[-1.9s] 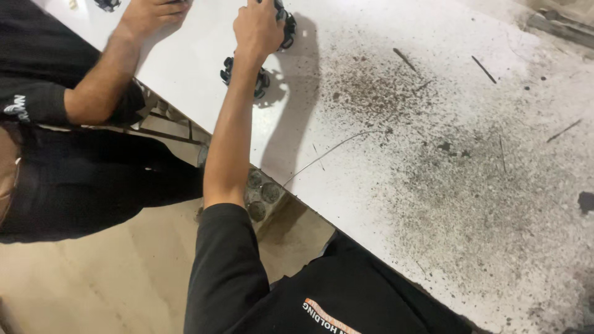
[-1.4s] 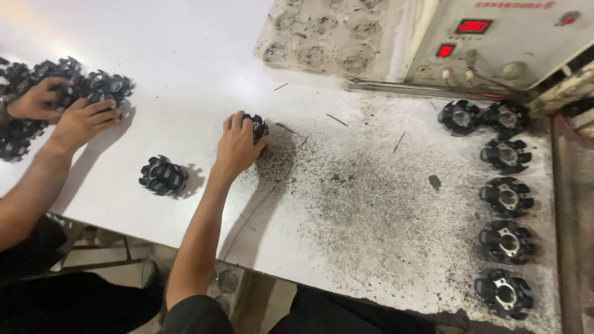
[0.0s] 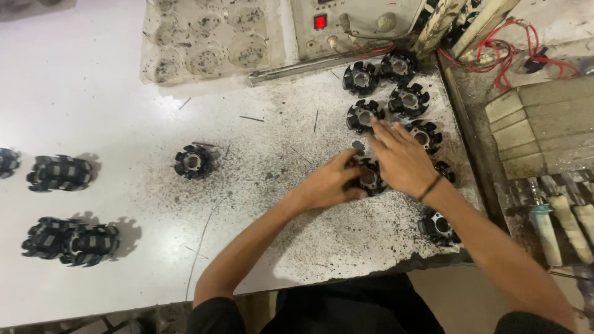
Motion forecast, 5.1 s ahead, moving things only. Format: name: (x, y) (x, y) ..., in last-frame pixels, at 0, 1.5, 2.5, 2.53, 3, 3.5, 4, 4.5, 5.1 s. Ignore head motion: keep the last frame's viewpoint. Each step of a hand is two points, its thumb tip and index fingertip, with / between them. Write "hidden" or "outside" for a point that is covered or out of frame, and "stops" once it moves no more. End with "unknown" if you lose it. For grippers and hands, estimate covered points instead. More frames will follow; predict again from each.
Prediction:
black stator core: (368, 175) (375, 153) stops
black stator core: (193, 161) (379, 202) (380, 190) (381, 190) (381, 191) (387, 191) (380, 191) stops
black stator core: hidden hidden (110, 221) (121, 216) (357, 238) (394, 236) stops
black stator core: hidden hidden hidden hidden (192, 172) (192, 172) (196, 166) (290, 177) (310, 115)
black stator core: hidden hidden hidden hidden hidden hidden hidden (203, 165) (331, 164)
left hand: (360, 192)/(361, 170) (374, 177)/(376, 159) (137, 211)/(115, 222) (145, 208)/(123, 219) (345, 258)/(346, 234) (385, 211)/(386, 192) (220, 167)/(197, 166) (246, 169)/(222, 163) (312, 162)/(310, 133)
right hand: (376, 161)/(373, 140) (379, 221)/(384, 199) (395, 211)/(397, 187) (395, 212)/(397, 188) (390, 215)/(391, 196) (381, 251)/(395, 233) (378, 231)/(393, 210) (303, 196)/(309, 172) (339, 164)/(334, 148)

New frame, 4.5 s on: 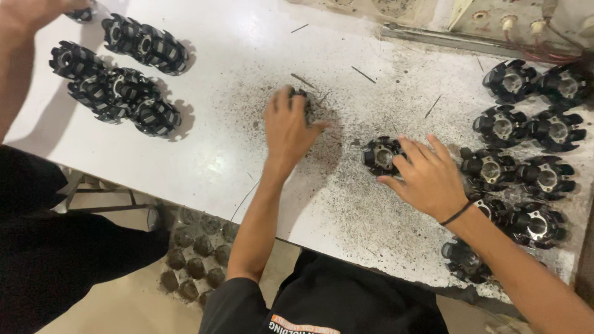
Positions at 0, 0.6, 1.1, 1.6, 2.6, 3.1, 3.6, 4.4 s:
black stator core: (382, 156) (431, 100) (459, 80) (463, 67) stops
black stator core: (295, 104) (433, 162) (443, 137) (448, 110) (454, 110) stops
black stator core: hidden hidden hidden (224, 46) (224, 46) (329, 88) (444, 149) (458, 154)
black stator core: hidden hidden hidden outside outside outside (295, 61) (422, 203)
left hand: (331, 126)/(311, 110) (405, 150)/(420, 119) (444, 103)/(453, 78) (453, 88)/(464, 62) (251, 36)/(246, 19) (213, 6)/outside (296, 83)/(293, 65) (422, 175)/(434, 153)
right hand: (382, 179)/(399, 158) (438, 165)/(440, 146) (428, 164)/(439, 144) (442, 135)/(452, 118) (348, 145)/(341, 103) (334, 161)/(329, 115) (410, 180)/(431, 151) (401, 222)/(422, 207)

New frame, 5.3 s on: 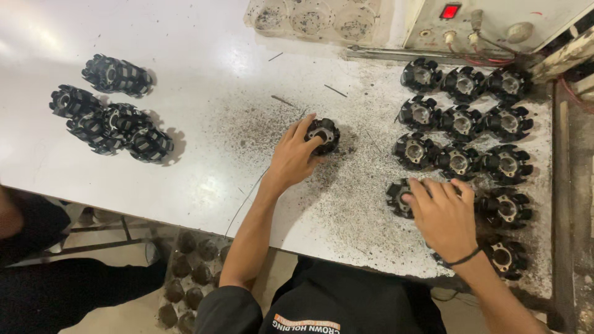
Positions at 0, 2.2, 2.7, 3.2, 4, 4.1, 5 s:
black stator core: (322, 136) (407, 245) (407, 243) (406, 238) stops
black stator core: hidden (322, 144) (322, 144) (322, 144) (355, 136) (360, 128) (376, 86)
black stator core: (149, 145) hidden hidden hidden hidden (153, 144) (372, 138)
right hand: (402, 201)/(411, 186) (383, 261)/(409, 255) (386, 262)/(408, 251) (400, 216)/(416, 206) (357, 160)/(363, 144) (363, 150)/(368, 134) (375, 161)/(380, 142)

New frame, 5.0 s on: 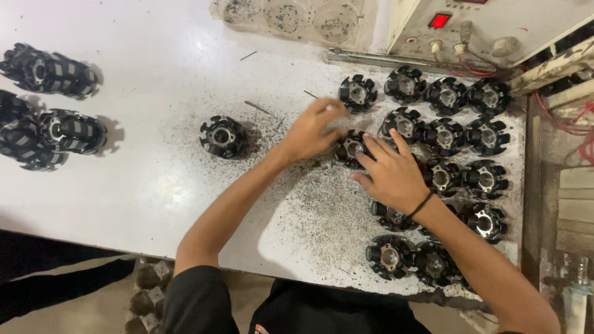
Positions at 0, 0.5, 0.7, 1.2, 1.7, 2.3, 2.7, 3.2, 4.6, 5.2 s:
black stator core: (357, 93) (364, 81) stops
black stator core: (354, 149) (360, 123) stops
black stator core: (222, 136) (222, 136) (222, 136) (265, 132) (350, 168) (355, 164) stops
black stator core: hidden hidden hidden hidden (240, 134) (240, 134) (275, 153) (350, 205) stops
black stator core: (72, 132) (72, 132) (72, 132) (72, 132) (72, 132) (72, 132) (72, 132) (72, 132) (345, 254) (347, 250)
left hand: (346, 139)/(349, 118) (363, 96)/(366, 76) (327, 101)/(327, 66) (286, 145)/(268, 120) (355, 133)/(356, 117) (315, 132)/(305, 102) (289, 175)/(278, 160) (350, 177)/(354, 158) (324, 270)/(337, 251) (342, 221)/(351, 204)
right hand: (355, 172)/(361, 151) (344, 145)/(361, 132) (349, 157)/(364, 133) (353, 137)/(358, 118) (341, 190)/(356, 171) (341, 184)/(359, 171) (349, 178)/(363, 164) (344, 228)/(354, 207) (360, 242)/(356, 220) (336, 270)/(348, 253)

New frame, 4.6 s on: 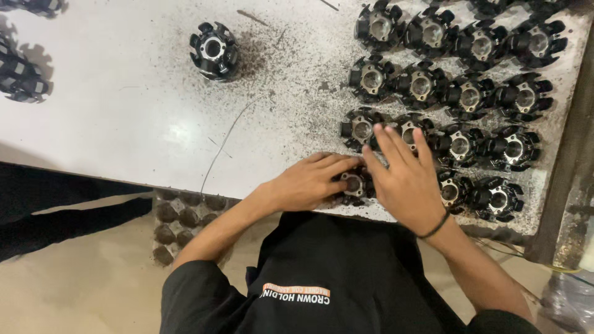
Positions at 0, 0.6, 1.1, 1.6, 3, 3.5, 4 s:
black stator core: (353, 183) (355, 179) (398, 187) stops
black stator core: (213, 49) (213, 49) (228, 41) (318, 28) outside stops
black stator core: hidden hidden hidden (222, 52) (325, 28) (339, 35) (330, 29)
left hand: (330, 200)/(345, 180) (350, 150)/(362, 131) (252, 63)/(231, 47) (256, 65)/(224, 49) outside outside outside
right hand: (370, 171)/(366, 148) (343, 200)/(357, 183) (348, 155)/(361, 128) (322, 58)/(331, 41) (338, 61)/(342, 28) (345, 57)/(336, 35) (341, 57)/(343, 19)

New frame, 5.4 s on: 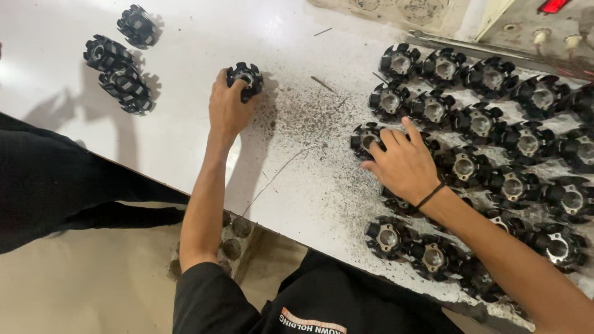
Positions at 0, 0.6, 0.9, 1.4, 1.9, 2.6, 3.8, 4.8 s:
black stator core: (243, 80) (357, 187) (356, 188) (361, 183) stops
black stator core: hidden (243, 89) (251, 100) (343, 221) stops
left hand: (264, 97)/(249, 85) (298, 136)/(286, 113) (269, 115)/(254, 105) (350, 248)/(348, 203) (346, 248)/(345, 201) (355, 251)/(350, 198) (446, 118)/(455, 78) (494, 137)/(511, 91)
right hand: (365, 167)/(379, 152) (372, 166)/(378, 151) (355, 210)/(364, 190) (369, 210)/(369, 189) (354, 252)/(356, 232) (382, 224)/(381, 219) (453, 122)/(476, 84) (507, 127)/(540, 92)

